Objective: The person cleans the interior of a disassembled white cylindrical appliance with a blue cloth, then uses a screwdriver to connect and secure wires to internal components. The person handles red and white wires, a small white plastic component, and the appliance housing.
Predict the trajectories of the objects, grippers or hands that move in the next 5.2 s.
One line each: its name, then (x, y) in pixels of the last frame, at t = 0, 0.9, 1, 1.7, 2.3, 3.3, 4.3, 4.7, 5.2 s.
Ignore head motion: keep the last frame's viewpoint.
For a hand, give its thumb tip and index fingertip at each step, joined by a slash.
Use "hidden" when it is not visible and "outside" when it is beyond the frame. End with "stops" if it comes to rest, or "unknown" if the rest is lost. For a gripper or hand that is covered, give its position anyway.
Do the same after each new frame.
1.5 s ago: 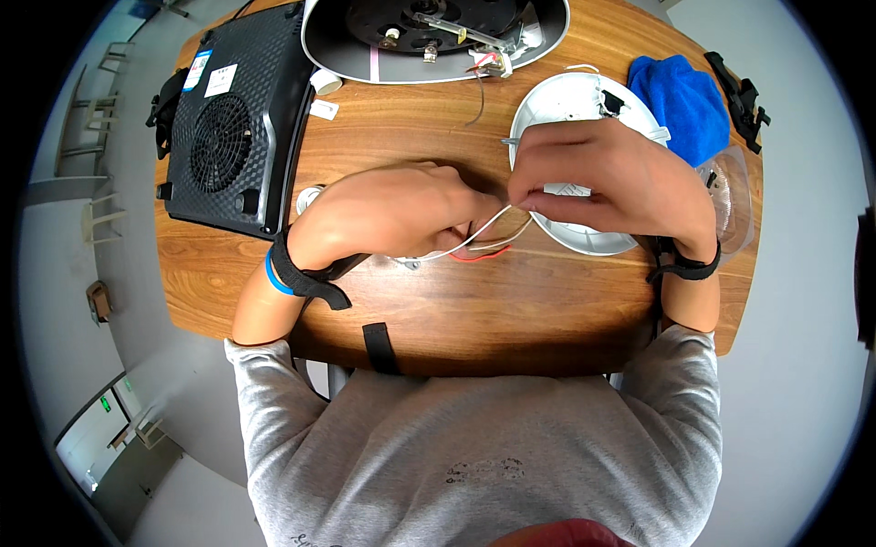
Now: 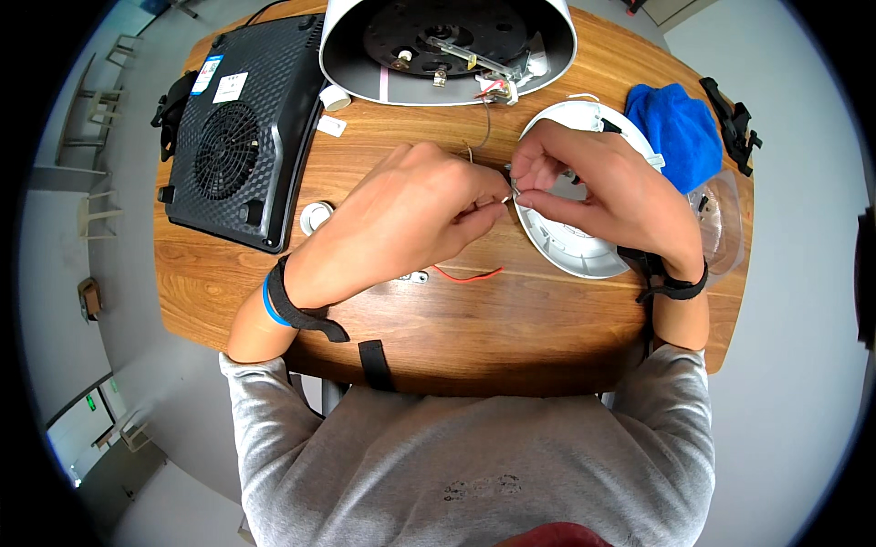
small white component with two white wires: (413, 275) (427, 262) (432, 258) (468, 221) (430, 262) (416, 244) (433, 251) (431, 250) (444, 248)
red wire: (452, 278) (452, 278) (452, 278) (392, 226) (530, 166) (465, 133) (495, 162) (508, 151) (515, 163)
left hand: (498, 209)/(490, 202) (466, 218)/(471, 204) (471, 218)/(477, 203) (454, 281)/(457, 277) (492, 196)/(491, 187) (462, 131)/(456, 116) (465, 178)/(479, 155) (457, 174)/(495, 142) (473, 180)/(510, 149)
right hand: (526, 199)/(522, 170) (544, 169)/(551, 160) (545, 166)/(552, 156) (549, 182)/(549, 168) (550, 193)/(551, 179) (523, 195)/(526, 184) (536, 167)/(538, 157) (543, 164)/(545, 154) (549, 161)/(544, 150)

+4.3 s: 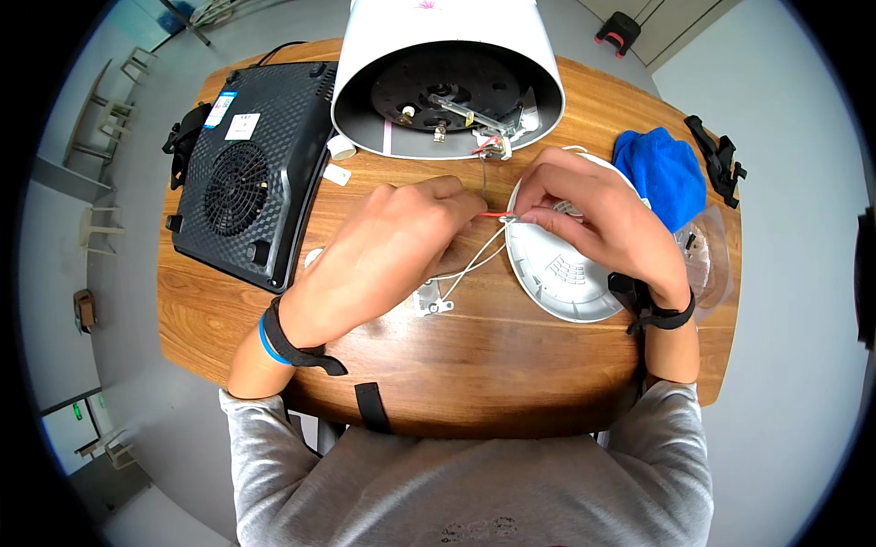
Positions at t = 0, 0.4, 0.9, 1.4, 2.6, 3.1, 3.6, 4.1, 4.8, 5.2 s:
red wire: (490, 215) (502, 204) (508, 215) (519, 220) (442, 203) (403, 192) (388, 260) (390, 257) (390, 256) hidden
red-handled screwdriver: (568, 220) (568, 220) (568, 220) (568, 220) (568, 220) (562, 218) (547, 193) (538, 192) (534, 196) (525, 191)
left hand: (462, 229)/(475, 208) (455, 226)/(490, 195) (470, 231)/(504, 202) (452, 241)/(506, 219) (462, 204)/(462, 189) (436, 177)/(436, 162) (437, 183)/(435, 167) (436, 180)/(438, 165) (438, 179)/(438, 162) (436, 168)/(440, 145)
right hand: (528, 218)/(530, 209) (534, 215)/(536, 205) (540, 212)/(536, 202) (527, 225)/(530, 211) (538, 233)/(515, 195) (582, 232)/(572, 214) (565, 220)/(553, 182) (554, 219)/(551, 187) (552, 222)/(543, 184) (543, 217)/(536, 169)

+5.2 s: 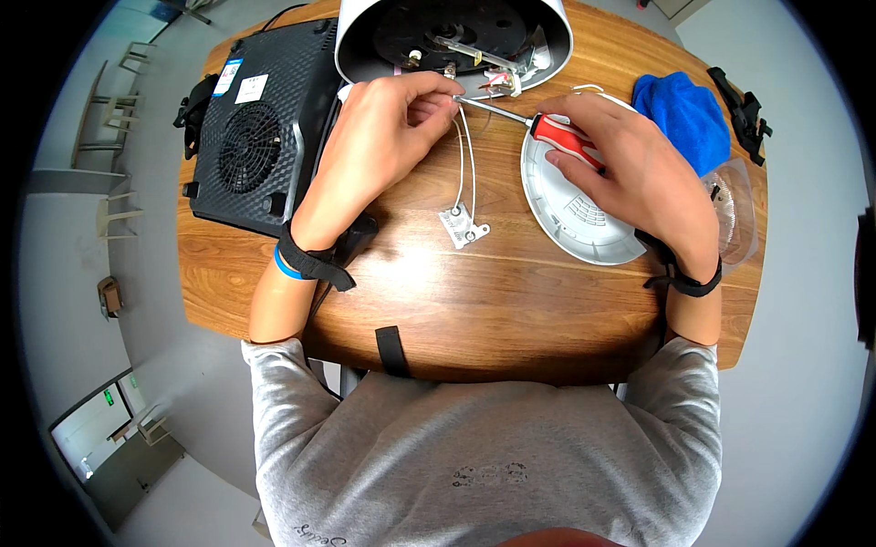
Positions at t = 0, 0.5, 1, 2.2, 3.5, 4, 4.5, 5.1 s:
small white component with two white wires: (460, 227) (460, 217) (457, 213) (457, 212) (542, 236) (548, 251) (538, 236) (542, 236)
red wire: hidden hidden hidden hidden (365, 173) (349, 181) (347, 177) hidden
red-handled screwdriver: (538, 127) (523, 121) (532, 123) (592, 166) (610, 171) stops
white cylindrical appliance housing: (453, 29) (453, 29) (453, 29) (453, 29) (472, 33) (398, 48) (399, 41) (412, 45)
left hand: (448, 109)/(451, 88) (442, 91)/(445, 64) (445, 92)/(444, 64) (432, 123)/(431, 106) (480, 187)/(477, 176) (465, 188)/(463, 181) (466, 178)/(462, 171) (467, 167)/(467, 156)
right hand: (559, 155)/(549, 107) (556, 155)/(533, 107) (556, 155)/(530, 104) (608, 184)/(590, 143) (613, 66)/outside (573, 42)/outside (540, 13)/outside (605, 168)/(606, 135)

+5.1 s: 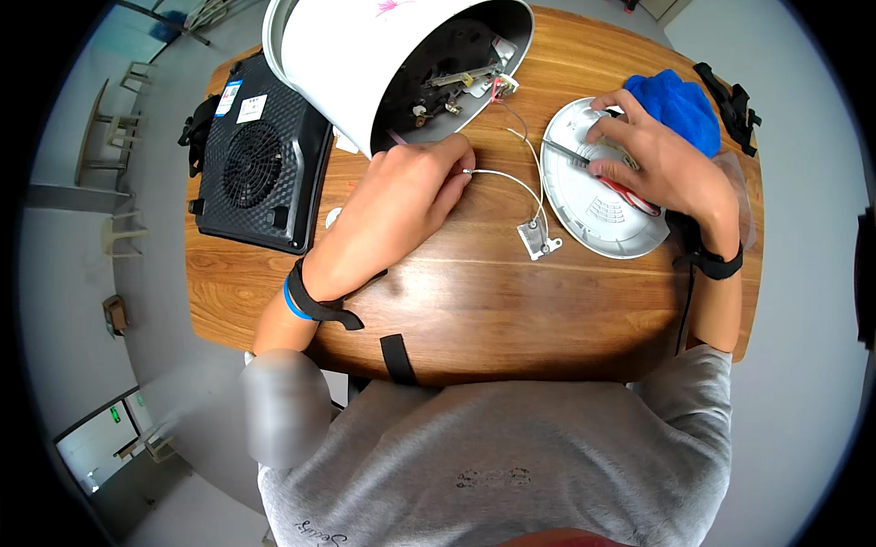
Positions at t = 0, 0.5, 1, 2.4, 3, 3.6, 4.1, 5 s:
small white component with two white wires: (537, 239) (538, 238) (537, 238) (529, 222) (521, 208) (516, 206) stops
red wire: hidden hidden hidden hidden (460, 113) (444, 129) (446, 125) (451, 116)
red-handled screwdriver: (602, 176) (603, 169) (584, 165) (558, 149) (536, 137) (524, 135) stops
left hand: (461, 176)/(461, 165) (484, 147)/(483, 134) (483, 144)/(487, 123) (461, 147)/(479, 118) (473, 165)/(467, 120) (475, 174)/(462, 118) stops
right hand: (596, 170)/(596, 138) (612, 186)/(594, 154) (599, 185)/(563, 147) (567, 167)/(549, 136) (556, 163)/(533, 120) (543, 166)/(520, 122) (541, 168)/(532, 133) (545, 152)/(530, 113)

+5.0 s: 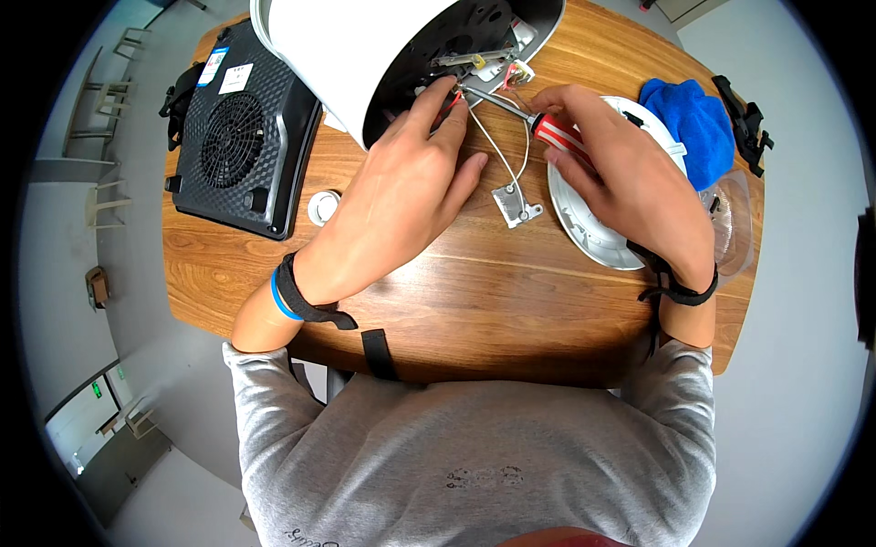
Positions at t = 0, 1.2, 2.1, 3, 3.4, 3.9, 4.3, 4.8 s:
red wire: (456, 100) (457, 96) (456, 96) (451, 119) (446, 115) (453, 102) stops
left hand: (475, 158)/(464, 100) (477, 162)/(470, 130) (476, 171)/(469, 151) (485, 176)/(477, 158) (473, 166)/(472, 118) (416, 145)/(430, 100) (419, 149)/(435, 117) (404, 153)/(450, 108)
right hand: (556, 150)/(544, 106) (544, 141)/(571, 127) (546, 152)/(564, 131) (549, 155)/(571, 136) (565, 151)/(565, 114) (560, 154)/(566, 109) (557, 153)/(572, 118) (549, 174)/(556, 133)

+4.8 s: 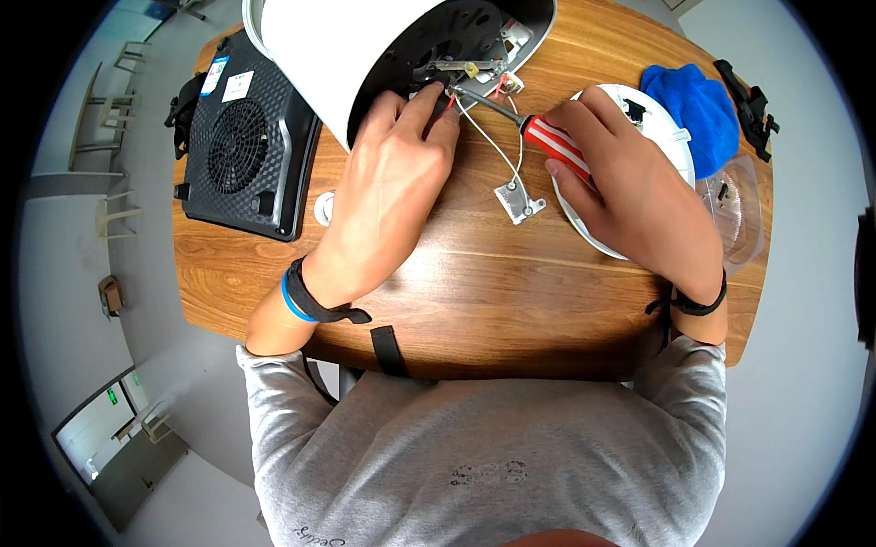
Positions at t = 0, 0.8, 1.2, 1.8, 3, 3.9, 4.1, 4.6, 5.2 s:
red wire: (450, 103) (450, 102) (448, 102) hidden hidden hidden hidden hidden (426, 116)
red-handled screwdriver: (530, 127) (535, 119) (533, 121) (534, 119) (533, 117) (551, 133) (561, 152) (572, 220) (537, 226)
left hand: (405, 151)/(448, 105) (415, 147)/(443, 109) (419, 145)/(440, 110) (421, 147)/(437, 114) (422, 144)/(439, 115) (426, 153)/(434, 139) (426, 156)/(433, 140) (426, 155)/(431, 142) (429, 171)/(462, 142)
right hand: (551, 165)/(555, 124) (563, 146)/(568, 117) (556, 146)/(562, 117) (558, 147)/(568, 116) (546, 143)/(572, 116) (567, 163)/(571, 128) (580, 185)/(571, 141) (597, 215)/(567, 202) (552, 221)/(531, 218)

